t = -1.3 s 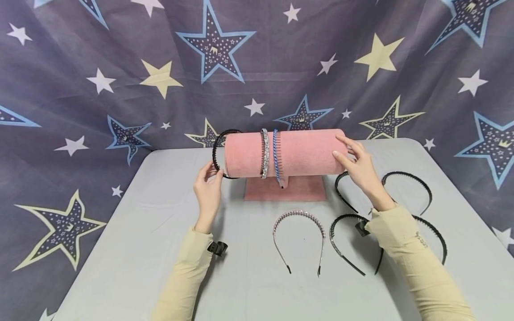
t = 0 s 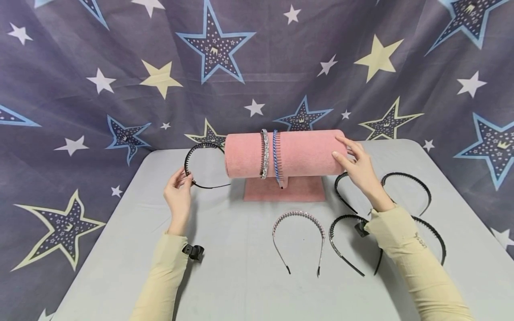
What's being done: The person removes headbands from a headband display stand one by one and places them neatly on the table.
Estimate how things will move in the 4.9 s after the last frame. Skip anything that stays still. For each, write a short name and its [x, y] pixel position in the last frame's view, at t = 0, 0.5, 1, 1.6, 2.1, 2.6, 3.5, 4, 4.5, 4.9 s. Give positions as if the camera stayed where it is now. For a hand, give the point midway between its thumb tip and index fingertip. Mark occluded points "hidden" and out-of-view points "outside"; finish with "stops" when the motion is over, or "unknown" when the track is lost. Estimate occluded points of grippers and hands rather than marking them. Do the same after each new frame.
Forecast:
black toothed headband: [198, 145] [199, 151] [202, 165] [212, 177] [222, 189] [231, 197] [243, 208] [245, 210] [243, 210] [239, 212]
left hand: [183, 171] [178, 174] [179, 181] [188, 189] [198, 198] [207, 206] [219, 216] [221, 217] [219, 217] [223, 207]

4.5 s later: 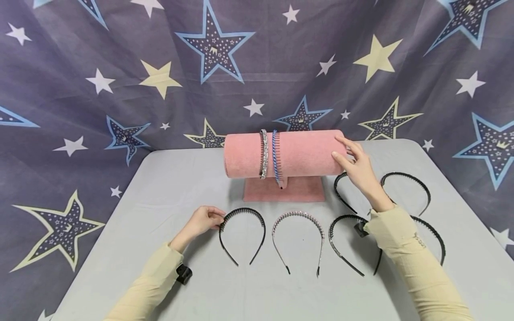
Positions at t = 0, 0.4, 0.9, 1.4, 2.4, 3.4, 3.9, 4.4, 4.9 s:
silver rhinestone headband: [265, 151] [265, 151] [265, 151] [265, 151] [265, 151] [265, 150] [257, 150] [249, 148] [242, 147]
left hand: [219, 217] [222, 207] [236, 194] [246, 182] [259, 170] [258, 168] [249, 168] [241, 167] [235, 167]

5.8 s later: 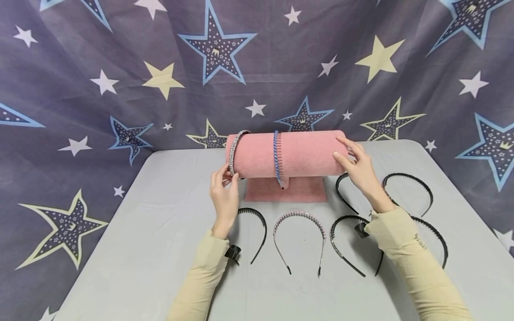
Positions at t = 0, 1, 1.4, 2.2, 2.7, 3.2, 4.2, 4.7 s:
silver rhinestone headband: [234, 146] [219, 144] [207, 139] [202, 137] [201, 139] [203, 146] [210, 158] [211, 160]
left hand: [228, 169] [214, 169] [200, 166] [182, 165] [177, 161] [177, 160] [190, 166] [189, 169]

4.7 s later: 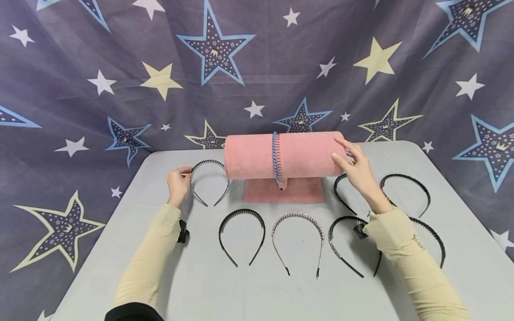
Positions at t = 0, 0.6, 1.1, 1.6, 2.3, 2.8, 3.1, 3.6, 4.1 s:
silver rhinestone headband: [209, 161] [208, 167] [209, 170] stops
left hand: [187, 170] [186, 175] [186, 178] [186, 178] [190, 174] [194, 175] [198, 174] [220, 173] [243, 172]

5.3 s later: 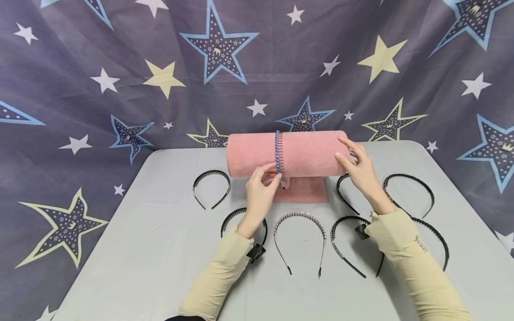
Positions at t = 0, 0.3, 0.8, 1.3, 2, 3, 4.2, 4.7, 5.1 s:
blue beaded headband: [277, 152] [278, 153] [277, 152] [270, 150] [254, 149] [239, 148] [212, 147] [198, 146] [192, 149]
left hand: [274, 168] [274, 167] [272, 166] [264, 165] [248, 166] [233, 167] [207, 168] [193, 172] [182, 178]

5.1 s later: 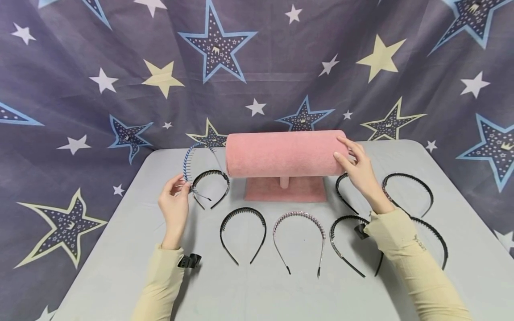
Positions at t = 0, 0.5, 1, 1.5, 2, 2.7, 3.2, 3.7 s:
blue beaded headband: [191, 149] [190, 161] [188, 170] [183, 182] [183, 200] [186, 210] [189, 211] [190, 212]
left hand: [181, 178] [173, 188] [167, 196] [158, 204] [155, 217] [158, 224] stops

